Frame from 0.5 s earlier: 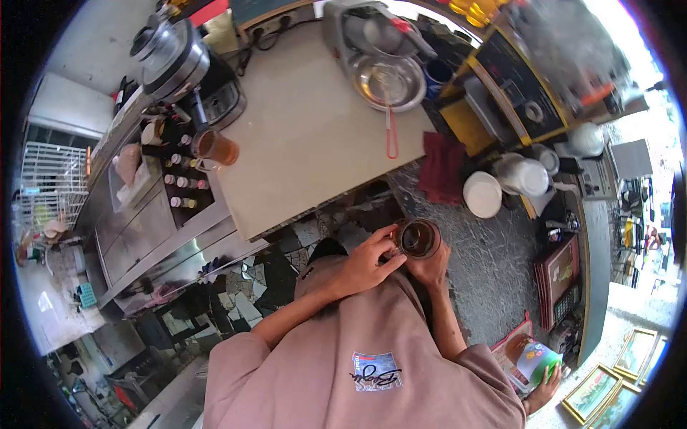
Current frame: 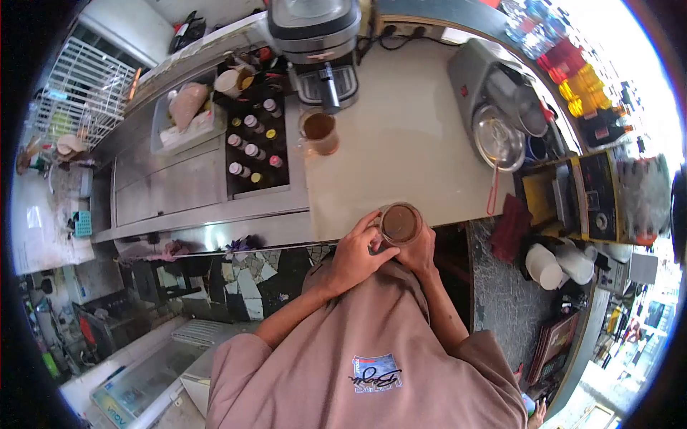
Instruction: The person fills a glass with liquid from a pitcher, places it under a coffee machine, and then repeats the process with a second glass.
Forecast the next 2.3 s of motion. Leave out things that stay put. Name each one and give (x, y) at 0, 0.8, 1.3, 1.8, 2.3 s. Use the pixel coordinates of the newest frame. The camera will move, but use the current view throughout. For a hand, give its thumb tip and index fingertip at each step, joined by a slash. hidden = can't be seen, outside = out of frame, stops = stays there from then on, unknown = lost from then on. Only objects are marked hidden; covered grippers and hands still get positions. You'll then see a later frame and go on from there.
glass mug of brown drink: (400, 224) (330, 188) stops
left hand: (395, 249)/(372, 247) (332, 206)/(312, 215) (328, 206)/(306, 215) (304, 165)/(291, 154) (321, 153)/(314, 139)
right hand: (383, 236)/(400, 208) (323, 202)/(329, 173) (325, 202)/(332, 171) (322, 204)/(333, 169) (335, 203)/(337, 171)

